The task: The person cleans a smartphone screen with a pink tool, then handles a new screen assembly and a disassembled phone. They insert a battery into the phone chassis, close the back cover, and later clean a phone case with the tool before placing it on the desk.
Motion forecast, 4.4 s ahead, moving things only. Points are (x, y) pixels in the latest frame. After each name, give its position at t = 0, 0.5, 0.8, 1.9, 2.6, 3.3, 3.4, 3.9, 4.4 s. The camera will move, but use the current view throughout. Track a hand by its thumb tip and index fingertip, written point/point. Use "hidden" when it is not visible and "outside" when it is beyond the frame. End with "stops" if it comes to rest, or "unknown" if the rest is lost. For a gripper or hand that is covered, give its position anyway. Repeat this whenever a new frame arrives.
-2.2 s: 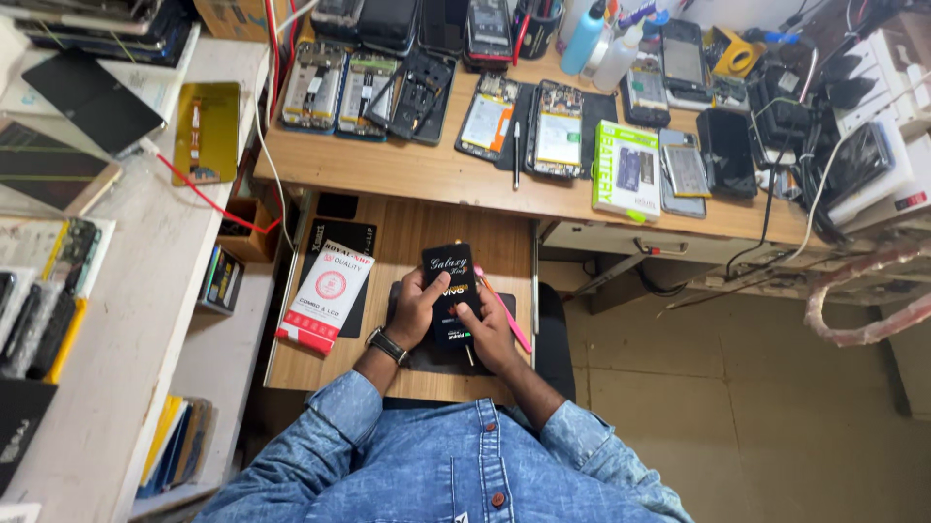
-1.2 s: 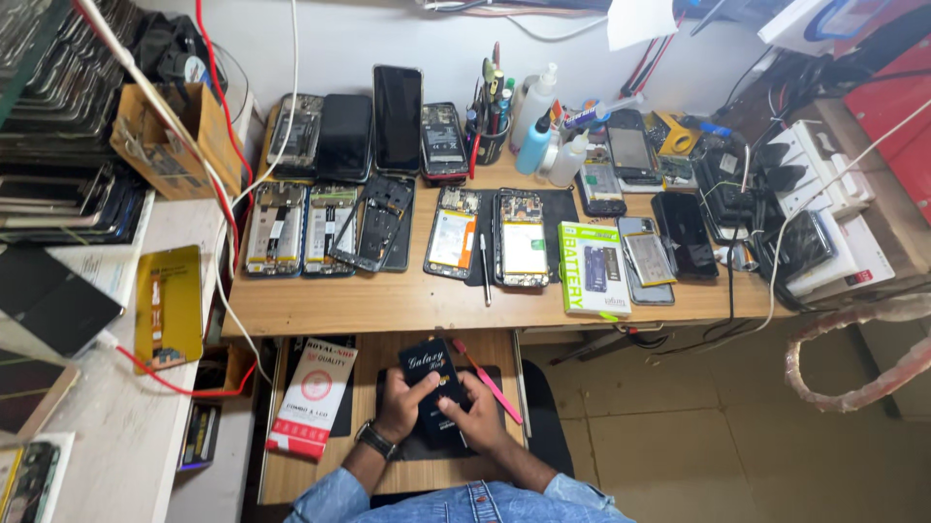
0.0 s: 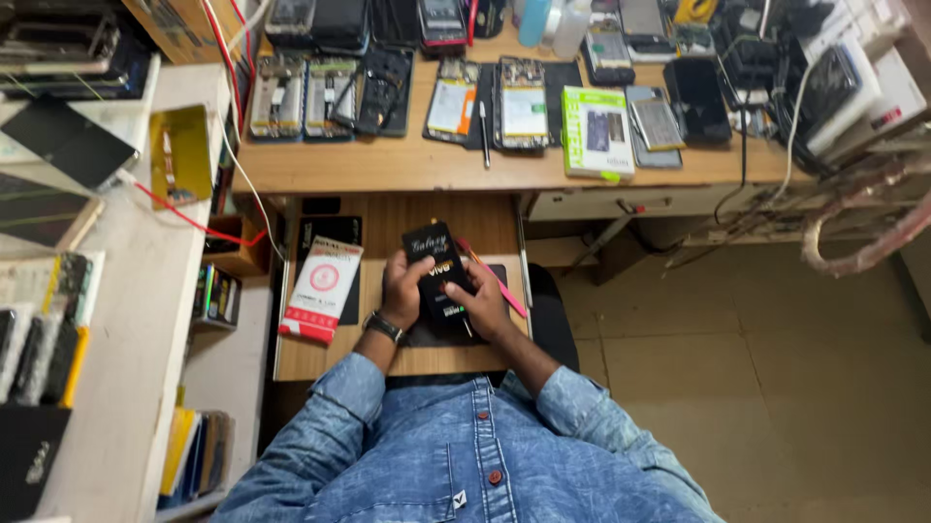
black Galaxy screen assembly: (438, 276) (429, 278) (425, 289) (441, 294) (435, 297) stops
left hand: (428, 262)/(434, 254) (427, 269)/(435, 266) (425, 277)/(433, 276) (417, 289)/(441, 294) (410, 293)/(436, 295) (409, 296)/(435, 296) (407, 295)/(435, 295) (412, 295)/(436, 298) (413, 295)/(439, 301)
right hand: (446, 288)/(445, 273) (439, 293)/(436, 278) (434, 297)/(430, 288) (448, 302)/(442, 290) (441, 312)/(437, 296) stops

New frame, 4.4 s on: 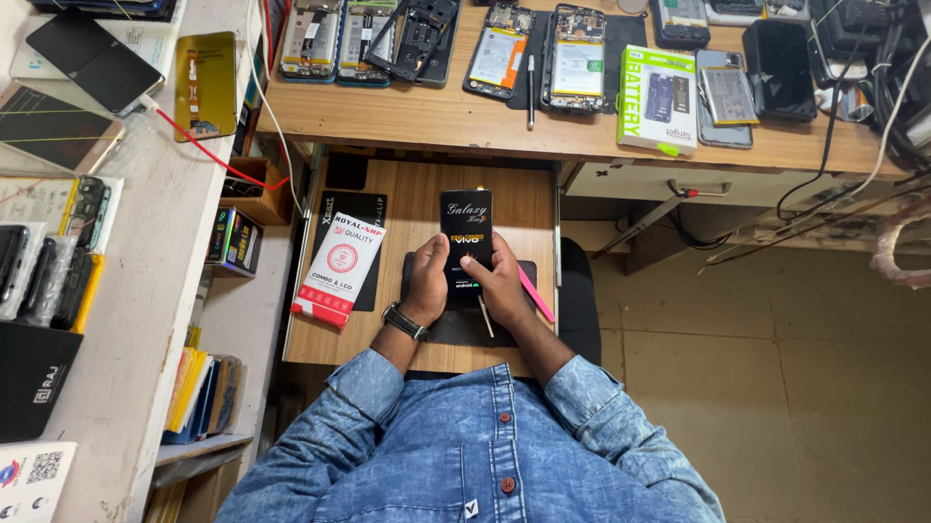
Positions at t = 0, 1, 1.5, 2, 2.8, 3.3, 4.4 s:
black Galaxy screen assembly: (465, 243) (466, 241) (467, 241) (462, 238) (462, 241) (464, 243) (427, 245)
red and white LCD box: (337, 269) (337, 269) (337, 269) (337, 269) (337, 269) (337, 269) (395, 237)
left hand: (439, 234)/(465, 242) (440, 235)/(466, 240) (440, 234)/(466, 240) (434, 232)/(461, 234) (449, 237)/(465, 238) (429, 225)/(440, 213) (423, 221)/(405, 203)
right hand: (463, 259)/(467, 231) (464, 262)/(468, 232) (464, 261)/(469, 231) (471, 255)/(464, 237) (467, 254)/(465, 235) (468, 255)/(466, 237) (434, 261)/(439, 234)

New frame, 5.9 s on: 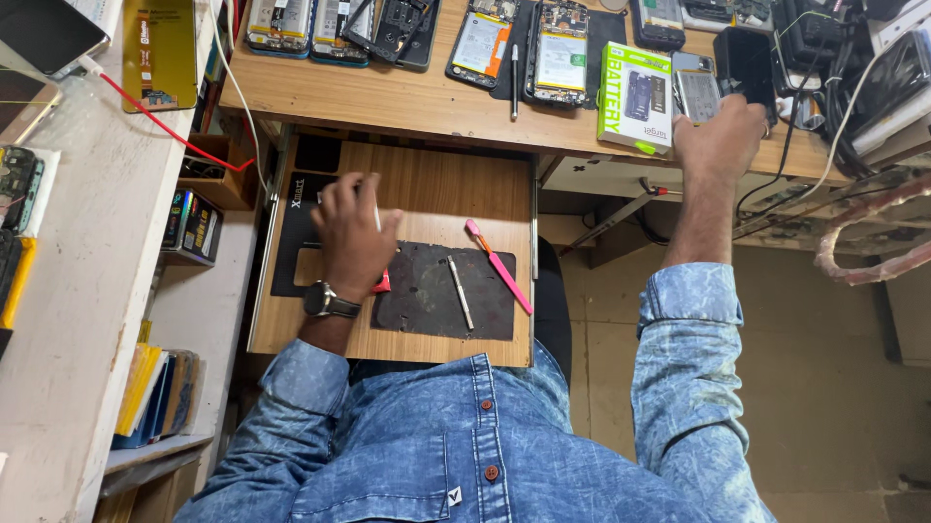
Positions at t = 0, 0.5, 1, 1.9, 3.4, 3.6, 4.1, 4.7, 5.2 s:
black Galaxy screen assembly: (346, 232) (342, 227) (344, 227) (345, 228) (339, 225) (328, 225) (343, 225) (335, 217) (307, 232)
red and white LCD box: (377, 254) (325, 244) (325, 241) (327, 241) (320, 238) (314, 239) (370, 245) (358, 227) (339, 262)
silver phone battery: (698, 94) (700, 92) (701, 99) (612, 59) (597, 58) stops
grey phone back cover: (692, 65) (692, 65) (692, 65) (692, 65) (717, 99) (625, 132) (434, 203) (401, 176) (417, 193)
black phone chassis: hidden hidden hidden hidden (691, 111) (604, 144) (439, 205) (406, 179) (420, 199)
left hand: (399, 217)/(374, 180) (428, 232)/(414, 202) (429, 234)/(417, 205) (430, 235)/(416, 209) (421, 234)/(411, 209) (401, 231)/(390, 200) (372, 238)/(324, 193) (356, 241)/(313, 189) (395, 214)/(371, 176)
right hand: (679, 121)/(722, 113) (678, 116)/(717, 116) (686, 118)/(731, 104) (600, 67)/(622, 80) (671, 148)/(721, 129) (596, 191)/(639, 158) (461, 252)/(479, 217) (440, 210)/(446, 164) (458, 217)/(455, 164)

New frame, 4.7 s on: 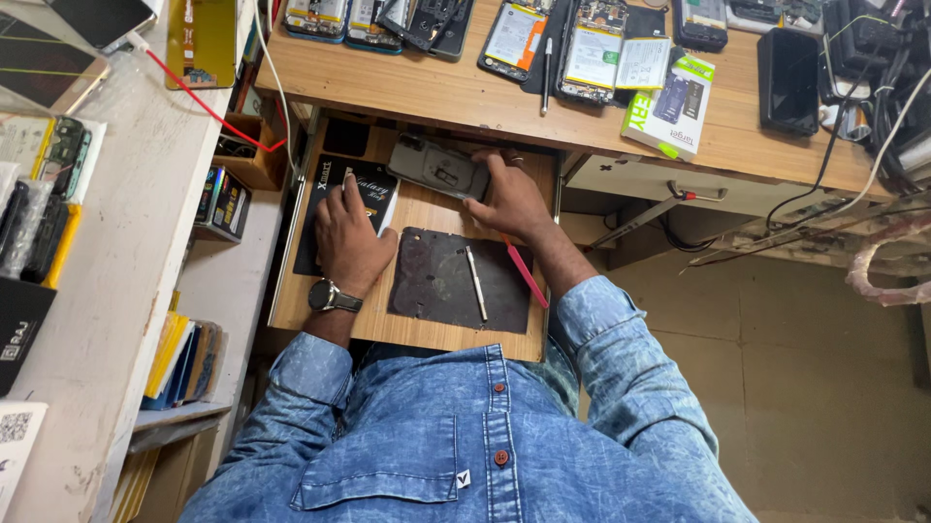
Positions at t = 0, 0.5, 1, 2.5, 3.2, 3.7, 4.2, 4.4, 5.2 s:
black Galaxy screen assembly: (367, 203) (347, 217) stops
red and white LCD box: (387, 215) (369, 250) stops
pink toothbrush: (521, 266) (521, 266) (514, 236) (540, 231) stops
grey phone back cover: (438, 167) (452, 186) (461, 189) (448, 192) (454, 193) (450, 195) (454, 194) stops
black phone chassis: (438, 171) (451, 191) (461, 194) (447, 197) (452, 199) (448, 202) (453, 207) stops
left hand: (384, 229)/(347, 174) (424, 205)/(404, 165) (447, 220)/(431, 170) (419, 209)/(422, 164) (420, 209)/(424, 163) (417, 203)/(422, 170) (418, 182)/(425, 171) (420, 179)/(427, 168) (423, 167)/(429, 157)
right hand: (469, 204)/(479, 159) (487, 213)/(487, 159) (511, 245)/(516, 232) (465, 204)/(473, 200) (487, 193)/(491, 190) (485, 196)/(488, 193) (512, 206)/(516, 203) (511, 209)/(515, 209) (494, 198)/(498, 169)

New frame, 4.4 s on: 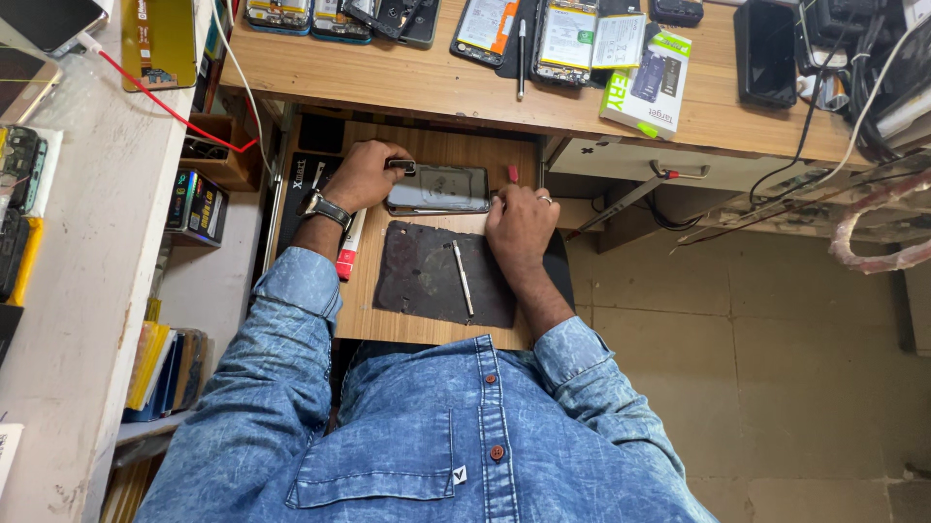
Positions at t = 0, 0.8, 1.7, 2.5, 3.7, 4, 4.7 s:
pink toothbrush: (514, 174) (514, 174) (514, 174) (514, 174) (516, 220) (521, 216) (579, 246)
grey phone back cover: (439, 186) (439, 181) (449, 179) (513, 191) (426, 230) (440, 233) (517, 235)
black phone chassis: (438, 202) (439, 201) (439, 201) (454, 193) (446, 181) stops
left hand: (402, 173)/(409, 162) (404, 160)/(410, 150) (387, 161)/(395, 150) (438, 220)/(434, 176) (371, 194)/(427, 173) (402, 190)/(439, 167) (510, 194)/(538, 187)
right hand: (496, 200)/(500, 199) (478, 189)/(481, 159) (508, 186)/(502, 174) (545, 226)/(552, 213) (510, 231)/(520, 222) (521, 226)/(529, 226) (564, 247)/(568, 240)

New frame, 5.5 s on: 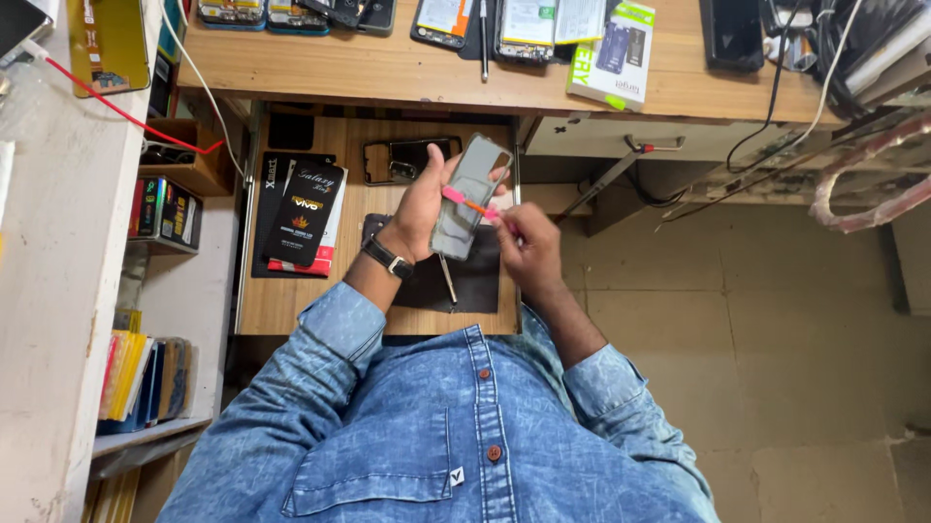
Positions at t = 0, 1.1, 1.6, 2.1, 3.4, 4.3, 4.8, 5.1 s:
pink toothbrush: (489, 214) (470, 205) (476, 202) (461, 188) (457, 204) (471, 186) (477, 190) (437, 223)
grey phone back cover: (470, 196) (436, 179) (424, 173) (424, 177) (390, 144) (355, 133) (370, 142) (390, 145)
left hand: (430, 143)/(494, 152) (408, 135)/(463, 140) (394, 130)/(450, 135) (402, 139)/(454, 143) (349, 123)/(402, 95) (303, 135)/(360, 87) (319, 141)/(373, 100) (341, 142)/(395, 102)
right hand: (502, 212)/(508, 214) (481, 194)/(489, 197) (481, 204)/(486, 201) (465, 202)/(473, 201) (458, 202)/(464, 199) (469, 204)/(473, 208) (465, 213)/(470, 211) (453, 218)/(460, 222)

